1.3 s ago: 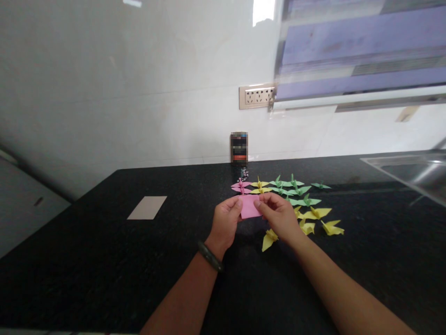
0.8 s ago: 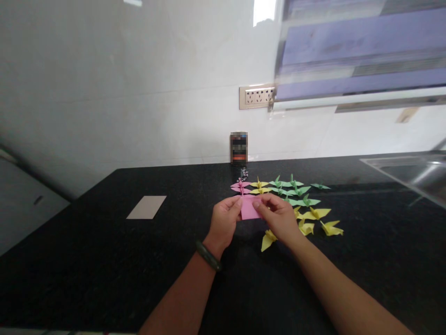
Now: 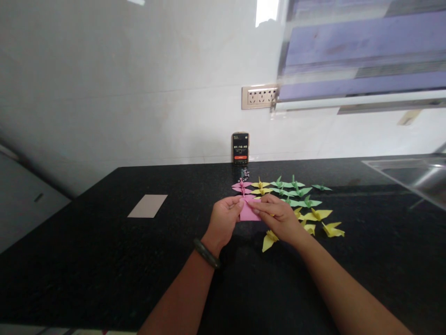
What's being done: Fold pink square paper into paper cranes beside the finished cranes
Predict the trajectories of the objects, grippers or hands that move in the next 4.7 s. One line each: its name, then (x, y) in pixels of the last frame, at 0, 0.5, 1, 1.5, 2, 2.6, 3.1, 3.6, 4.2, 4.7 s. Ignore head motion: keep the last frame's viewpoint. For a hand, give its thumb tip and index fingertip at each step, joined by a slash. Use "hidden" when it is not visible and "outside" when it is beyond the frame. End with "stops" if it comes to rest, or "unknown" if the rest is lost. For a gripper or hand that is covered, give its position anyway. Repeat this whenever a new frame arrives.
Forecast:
pink origami paper: (249, 209) (248, 213) (249, 216) (249, 212) (255, 220) (252, 213) (249, 209) stops
left hand: (247, 200)/(251, 199) (248, 204)/(249, 206) (250, 205)/(249, 209) (247, 203)/(246, 206) (258, 215)/(254, 221) (248, 207)/(246, 211) (249, 205)/(250, 209) (248, 204)/(249, 210) (250, 206)/(251, 211) (252, 209)/(253, 207)
right hand: (257, 210)/(246, 205) (256, 215)/(244, 211) (252, 210)/(252, 213) (252, 211)/(258, 220) (257, 212)/(261, 220) (257, 206)/(261, 212) (264, 200)/(262, 198) (256, 212)/(259, 209) (257, 210)/(258, 209) (260, 213)/(250, 215)

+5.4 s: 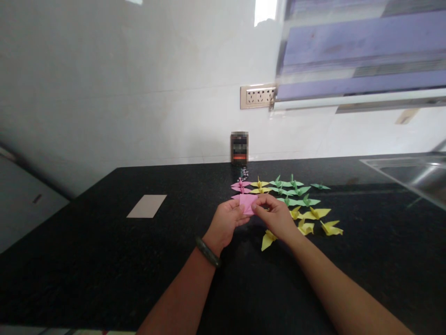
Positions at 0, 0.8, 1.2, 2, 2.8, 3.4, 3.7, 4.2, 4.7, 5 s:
pink origami paper: (248, 205) (250, 205) (251, 206) (254, 209) (254, 208) (253, 207) (250, 207) (244, 211) (244, 212) (243, 215)
left hand: (249, 206)/(253, 203) (253, 209)/(255, 209) (251, 210)/(255, 209) (254, 209)/(254, 217) (253, 210)/(253, 214) (248, 207)/(253, 211) (247, 207)/(248, 210) (245, 202)/(248, 201) (243, 202)/(249, 207) (244, 205)/(248, 209)
right hand: (253, 206)/(254, 209) (256, 205)/(256, 209) (256, 202)/(257, 210) (254, 202)/(261, 211) (253, 207)/(258, 214) (256, 209)/(250, 209) (256, 209)/(253, 195) (248, 208)/(251, 210) (253, 211)/(242, 204) (254, 216)/(242, 213)

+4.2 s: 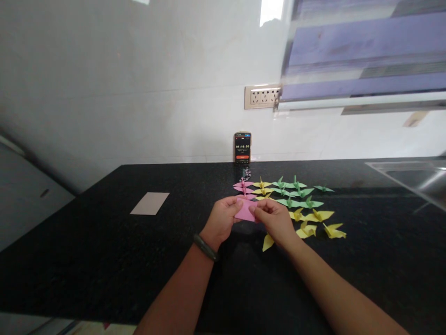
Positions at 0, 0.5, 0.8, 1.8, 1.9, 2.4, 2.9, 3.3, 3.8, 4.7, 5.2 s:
pink origami paper: (246, 210) (246, 212) (245, 215) (244, 214) (245, 214) (245, 217) (248, 218) (249, 218) (253, 213) (255, 220) (247, 205)
left hand: (247, 202)/(251, 201) (246, 202)/(252, 207) (246, 204)/(250, 209) (246, 204)/(247, 208) (246, 203)/(247, 207) (249, 204)/(249, 208) (253, 208)/(251, 209) (252, 203)/(253, 210) (252, 205)/(252, 206) (258, 215)/(259, 219) (245, 202)/(249, 204)
right hand: (250, 207)/(253, 210) (255, 211)/(245, 204) (256, 216)/(244, 212) (251, 211)/(250, 219) (253, 206)/(252, 209) (249, 214)/(257, 220) (251, 215)/(258, 221) (254, 215)/(261, 220) (258, 205)/(261, 214) (256, 208)/(259, 217) (260, 211)/(249, 209)

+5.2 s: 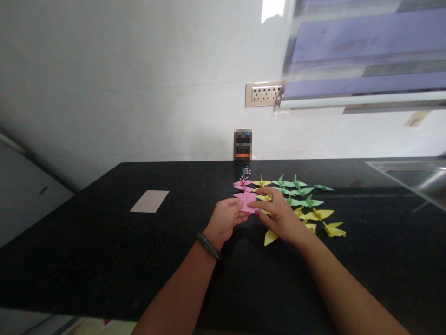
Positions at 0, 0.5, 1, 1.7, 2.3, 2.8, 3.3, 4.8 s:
pink origami paper: (248, 203) (250, 201) (253, 202) (254, 205) (252, 202) (254, 202) stops
left hand: (246, 200)/(250, 202) (249, 201)/(251, 203) (256, 202)/(260, 205) (257, 204)/(260, 206) (254, 203)/(256, 205) (257, 204)/(259, 206) (257, 203)/(257, 205) (253, 201)/(254, 211)
right hand: (261, 210)/(250, 207) (257, 207)/(251, 208) (259, 203)/(257, 206) (259, 200)/(259, 207) (257, 205)/(257, 206) (256, 203)/(256, 201) (256, 200)/(262, 210) (256, 203)/(260, 207)

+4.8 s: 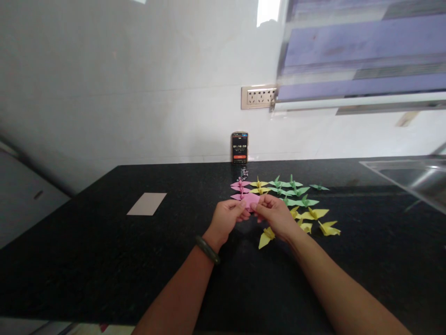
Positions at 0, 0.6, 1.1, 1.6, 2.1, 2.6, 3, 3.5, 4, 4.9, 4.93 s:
pink origami paper: (252, 203) (252, 208) (251, 211) (253, 213) (250, 212) (249, 209) (251, 215) (247, 208) (250, 207) (250, 214) (250, 214)
left hand: (248, 202)/(250, 212) (252, 206)/(247, 207) (253, 207)/(247, 204) (250, 204)/(251, 206) (249, 206)/(249, 210) (252, 203)/(251, 209) (254, 214)/(252, 221) (246, 205)/(244, 200) (246, 199)/(251, 204) (250, 208)/(246, 206) (250, 208)/(246, 206)
right hand: (251, 204)/(255, 208) (254, 205)/(255, 208) (252, 208)/(251, 206) (256, 208)/(254, 209) (250, 207)/(251, 210) (251, 201)/(254, 210) (248, 207)/(251, 212) (252, 206)/(248, 202) (254, 199)/(256, 206) (253, 207)/(251, 206) (253, 207)/(251, 206)

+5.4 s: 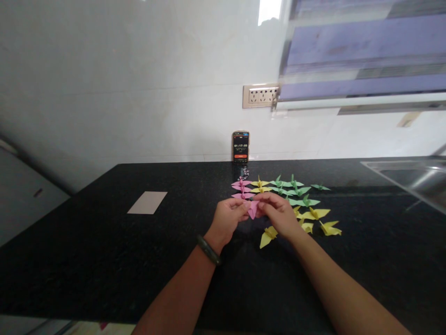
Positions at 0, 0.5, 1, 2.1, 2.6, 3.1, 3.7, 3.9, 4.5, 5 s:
pink origami paper: (253, 209) (251, 210) (252, 208) (244, 209) (245, 206) (249, 202) (248, 198) (249, 197) (245, 195) (251, 198)
left hand: (253, 203)/(252, 206) (253, 205)/(252, 209) (252, 205)/(251, 209) (242, 196)/(242, 200) (244, 195)/(245, 203) (255, 208)/(254, 197) (244, 196)/(249, 196) (245, 198)/(250, 196) (242, 197)/(247, 193) (250, 200)/(256, 200)
right hand: (258, 204)/(253, 201) (252, 205)/(253, 208) (255, 199)/(256, 205) (247, 209)/(248, 207) (247, 213)/(246, 200) (256, 201)/(254, 205) (258, 199)/(255, 197) (259, 201)/(256, 186) (256, 202)/(250, 191) (258, 200)/(257, 198)

